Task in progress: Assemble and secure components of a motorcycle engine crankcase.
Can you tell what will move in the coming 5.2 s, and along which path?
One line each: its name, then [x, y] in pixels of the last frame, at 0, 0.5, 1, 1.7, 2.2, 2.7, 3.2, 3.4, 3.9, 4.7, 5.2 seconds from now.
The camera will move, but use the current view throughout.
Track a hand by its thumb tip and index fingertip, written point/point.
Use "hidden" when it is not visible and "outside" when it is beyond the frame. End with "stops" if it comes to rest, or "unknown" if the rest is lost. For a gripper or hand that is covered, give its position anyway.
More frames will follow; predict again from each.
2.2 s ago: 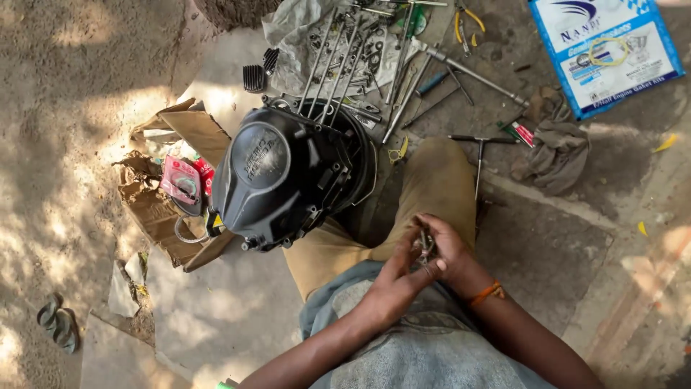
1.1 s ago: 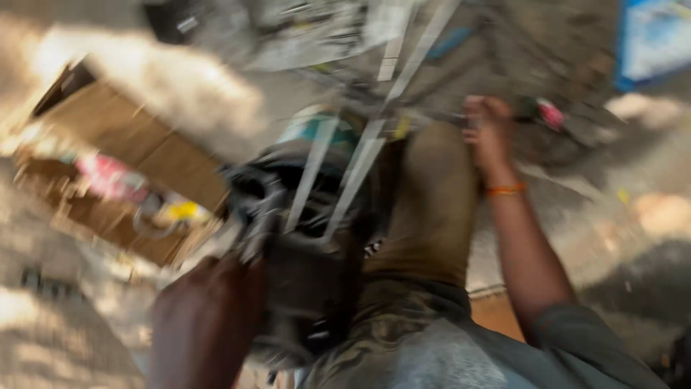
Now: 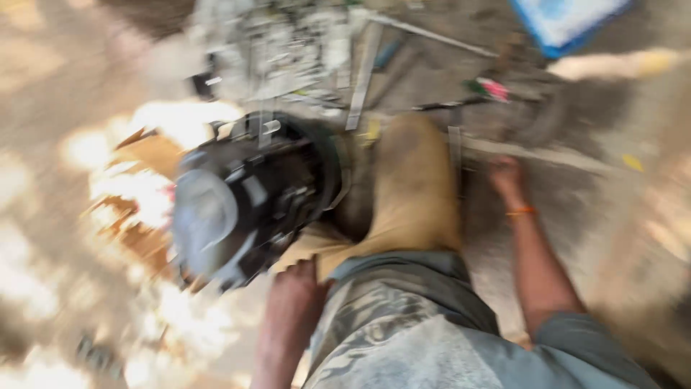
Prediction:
black motorcycle engine crankcase: [232, 211] [232, 211] [217, 188] [199, 175] [229, 195] [216, 219] [209, 225] [206, 224] [212, 214] [211, 210] [216, 210]
bunch of metal bolts: hidden [517, 171] [501, 165] stops
claw hammer: [475, 194] [475, 194] [459, 188] [496, 263] [397, 213] [281, 261] [293, 237] [290, 232] [308, 220] [311, 204] [337, 208]
left hand: [330, 278]/[307, 258] [306, 278]/[285, 261] [249, 210]/[138, 174] [234, 220]/[124, 150] [252, 238]/[156, 169] [245, 257]/[141, 201] [243, 264]/[141, 208] [244, 263]/[136, 210] [245, 261]/[142, 210] [246, 263]/[151, 212] [244, 267]/[156, 216]
right hand: [493, 166]/[492, 165] [522, 160]/[532, 157] [466, 171]/[481, 170] [490, 257]/[494, 262] [426, 163]/[410, 185] [337, 201]/[328, 208] [346, 176]/[337, 204] [333, 182]/[326, 210] [349, 173]/[336, 203] [336, 182]/[328, 214] [359, 171]/[353, 203]

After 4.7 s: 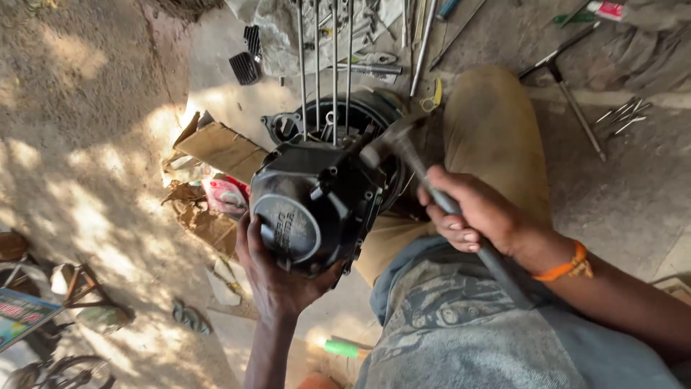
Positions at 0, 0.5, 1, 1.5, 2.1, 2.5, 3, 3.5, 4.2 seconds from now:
black motorcycle engine crankcase: [313, 211] [317, 210] [313, 209] [317, 204] [298, 191] [298, 191] [298, 191] [295, 193] [285, 182]
claw hammer: [443, 200] [451, 200] [449, 205] [546, 139] [586, 154] [555, 131] hidden hidden hidden
left hand: [342, 260]/[254, 217] [339, 264]/[257, 221] [339, 261]/[258, 223] [338, 266]/[258, 232] [328, 263]/[261, 257] [351, 268]/[312, 273] [347, 253]/[291, 256] [366, 243]/[259, 214] [347, 253]/[251, 223]
right hand: [435, 170]/[425, 205] [451, 155]/[446, 189] [440, 175]/[433, 209] [549, 105]/[526, 136] [574, 149]/[586, 153] [539, 65]/[547, 59] [473, 70]/[478, 53] [269, 127]/[265, 96] [297, 118]/[273, 84]

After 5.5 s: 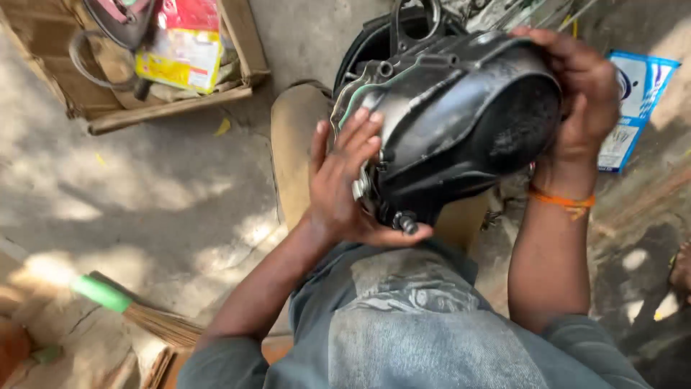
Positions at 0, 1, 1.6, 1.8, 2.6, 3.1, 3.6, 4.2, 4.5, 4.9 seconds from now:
black motorcycle engine crankcase: [453, 124] [467, 159] [471, 165] [463, 169] [472, 178] [467, 191] [467, 191] [467, 191] [467, 191] [473, 181]
claw hammer: hidden [470, 236] [515, 256] [569, 279] [449, 255] [465, 255] [461, 277] [472, 250] [466, 259] [493, 307]
left hand: [424, 242]/[368, 150] [403, 230]/[337, 119] [402, 226]/[330, 117] [402, 223]/[341, 118] [419, 222]/[370, 127] [388, 222]/[338, 118] [315, 201]/[282, 124] [296, 211]/[265, 149] [334, 205]/[296, 147] [409, 257]/[343, 144]
right hand: [592, 93]/[532, 61] [462, 236]/[467, 232] [513, 242]/[512, 245] [534, 277]/[540, 272] [414, 260]/[435, 242] [421, 257]/[451, 241] [421, 269]/[449, 250] [439, 255]/[440, 245] [431, 264]/[460, 250] [462, 331]/[482, 305]

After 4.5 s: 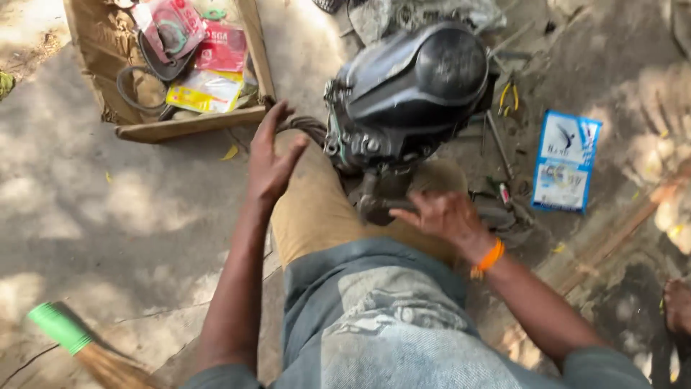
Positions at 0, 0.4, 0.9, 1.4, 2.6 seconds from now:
black motorcycle engine crankcase: [408, 97] [404, 91] [396, 79] [396, 72] [386, 67]
claw hammer: [423, 211] [441, 220] [429, 153] [498, 145] [448, 231]
left hand: [308, 139]/[281, 101] [369, 177]/[313, 62] [374, 164]/[317, 60] [373, 147]/[317, 54] [350, 151]/[306, 70]
right hand: [395, 220]/[419, 208] [418, 247]/[435, 230] [426, 177]/[438, 165] [464, 173]/[463, 158] [439, 226]/[444, 229]

